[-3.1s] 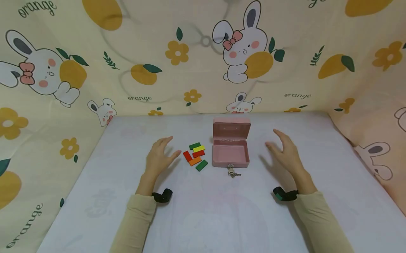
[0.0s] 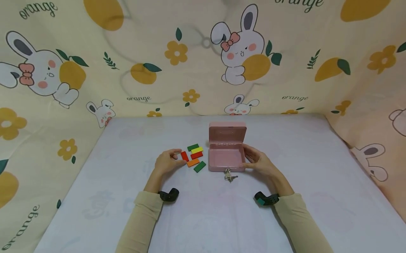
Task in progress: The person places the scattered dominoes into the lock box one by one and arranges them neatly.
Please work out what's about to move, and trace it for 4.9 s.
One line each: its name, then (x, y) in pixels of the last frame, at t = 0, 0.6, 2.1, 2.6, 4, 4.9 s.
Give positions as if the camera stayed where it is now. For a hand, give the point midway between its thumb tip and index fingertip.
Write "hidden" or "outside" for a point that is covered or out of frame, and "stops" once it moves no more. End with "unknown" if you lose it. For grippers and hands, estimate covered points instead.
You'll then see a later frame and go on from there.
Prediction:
red domino: (185, 156) (184, 157) (214, 156) (226, 156) (238, 160) (239, 160)
left hand: (188, 156) (187, 158) (216, 157) (228, 157) (241, 160) (242, 160)

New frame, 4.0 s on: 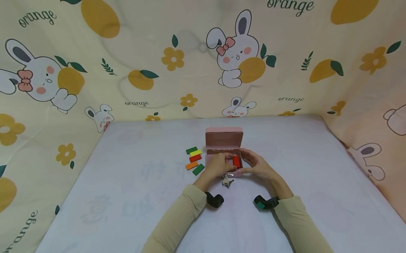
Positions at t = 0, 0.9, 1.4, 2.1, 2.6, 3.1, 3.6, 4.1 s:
left hand: (239, 162) (240, 162) (240, 159) (227, 159) (215, 159) (209, 163) (205, 167) (204, 169)

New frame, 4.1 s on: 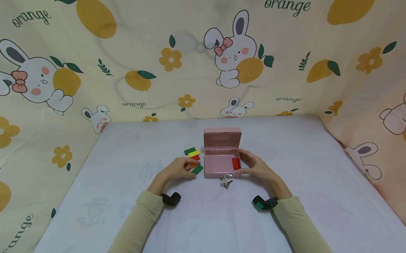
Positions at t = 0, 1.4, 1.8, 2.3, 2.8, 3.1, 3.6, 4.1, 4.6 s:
green domino: (197, 170) (199, 172) (198, 172) (198, 171) (199, 168) (200, 166) (203, 164) (208, 164) (213, 163)
left hand: (202, 170) (203, 173) (202, 173) (202, 172) (202, 168) (203, 167) (206, 165) (212, 165) (218, 164)

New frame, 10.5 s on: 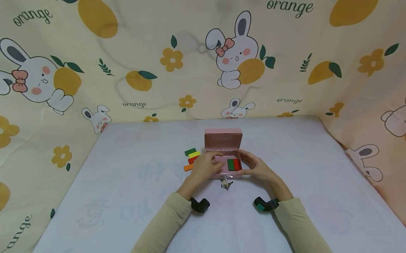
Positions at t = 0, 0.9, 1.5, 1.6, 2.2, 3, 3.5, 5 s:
left hand: (228, 160) (213, 160) (205, 164) (203, 165) (198, 167) (193, 169) (192, 169) (195, 166)

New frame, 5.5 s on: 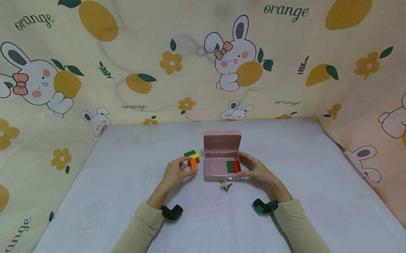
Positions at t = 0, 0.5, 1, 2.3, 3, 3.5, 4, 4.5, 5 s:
orange domino: (193, 165) (200, 163) (204, 162) (219, 163) (224, 165) stops
left hand: (198, 165) (203, 163) (208, 162) (224, 165) (229, 166) stops

